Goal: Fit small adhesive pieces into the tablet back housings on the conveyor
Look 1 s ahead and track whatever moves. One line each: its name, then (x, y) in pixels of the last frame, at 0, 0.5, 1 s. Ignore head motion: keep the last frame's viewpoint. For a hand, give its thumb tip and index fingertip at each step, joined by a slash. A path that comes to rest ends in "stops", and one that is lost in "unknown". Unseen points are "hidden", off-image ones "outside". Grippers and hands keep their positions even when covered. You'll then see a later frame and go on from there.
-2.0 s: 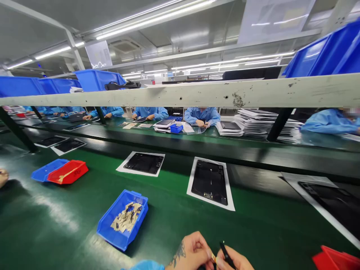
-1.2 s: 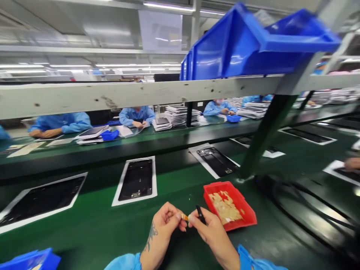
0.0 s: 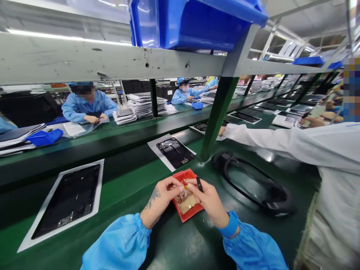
black tweezers: (199, 184) (197, 193) (199, 191)
right hand: (189, 184)/(186, 182) (186, 189)/(184, 193) (190, 188)/(189, 194)

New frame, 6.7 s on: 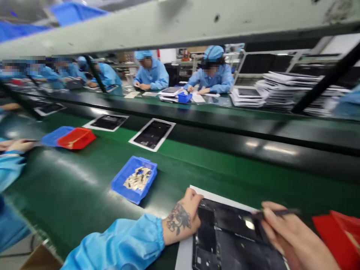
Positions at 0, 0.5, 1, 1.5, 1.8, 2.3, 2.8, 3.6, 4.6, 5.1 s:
black tweezers: (272, 216) (236, 189) (231, 194) (231, 196) (229, 198) (229, 199) (228, 199) (238, 203) (235, 201) (234, 200)
small gold and black adhesive piece: (246, 219) (221, 198) (216, 204) (212, 203) (211, 205) stops
left hand: (194, 215)/(205, 199) (209, 213)/(216, 210) (205, 210)/(214, 208) (208, 209)/(215, 209) (207, 214)/(215, 213) (206, 215)/(213, 214) (206, 214)/(213, 212) (206, 214)/(209, 204) stops

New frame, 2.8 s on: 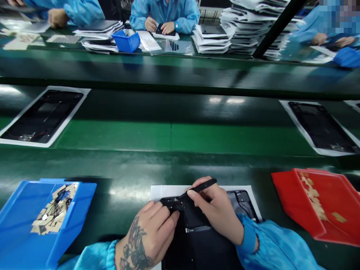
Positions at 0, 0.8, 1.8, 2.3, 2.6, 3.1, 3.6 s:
black tweezers: (198, 188) (210, 197) (206, 190) (205, 187) (204, 190) (202, 194) (198, 206)
left hand: (173, 221)/(181, 213) (173, 217)/(176, 200) (173, 217)/(176, 200) (173, 217)/(176, 199) (174, 220)/(181, 200) (174, 219)/(185, 199) (172, 219)/(185, 204)
right hand: (190, 190)/(192, 189) (200, 198)/(202, 198) (197, 189)/(200, 189) (195, 186)/(200, 186) (195, 190)/(198, 190) (193, 195)/(191, 193) (187, 206)/(188, 206)

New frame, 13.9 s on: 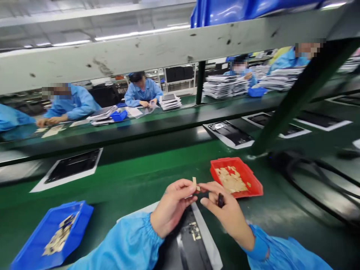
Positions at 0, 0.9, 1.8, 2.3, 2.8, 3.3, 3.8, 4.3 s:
black tweezers: (220, 200) (256, 187) (259, 186) (264, 184) (263, 185) (258, 187) (251, 187) (234, 198)
small gold and black adhesive piece: (195, 183) (231, 177) (236, 178) (238, 174) (239, 175) (237, 178) (221, 173) (172, 193)
left hand: (198, 188)/(197, 189) (234, 179)/(228, 179) (234, 174)/(230, 177) (231, 169)/(236, 169) (240, 171)/(238, 175) (240, 174)/(240, 180) (220, 170)/(218, 164) (169, 188)/(173, 181)
right hand: (200, 198)/(197, 188) (236, 184)/(236, 180) (243, 179)/(244, 181) (247, 176)/(245, 176) (244, 177)/(242, 177) (240, 180)/(235, 183) (244, 182)/(242, 186) (237, 185)/(219, 193)

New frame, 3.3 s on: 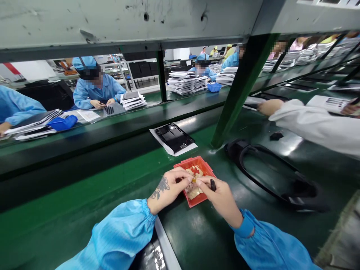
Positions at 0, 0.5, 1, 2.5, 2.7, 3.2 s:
black tweezers: (213, 185) (209, 185) (186, 212) hidden (92, 227) (94, 236)
small gold and black adhesive piece: (193, 180) (178, 178) (114, 226) hidden (75, 257) (74, 265)
left hand: (194, 177)/(196, 184) (176, 176)/(177, 168) (107, 223)/(120, 206) outside/(51, 250) outside/(60, 265) outside
right hand: (198, 181)/(194, 184) (202, 181)/(201, 185) (187, 197)/(173, 206) unknown

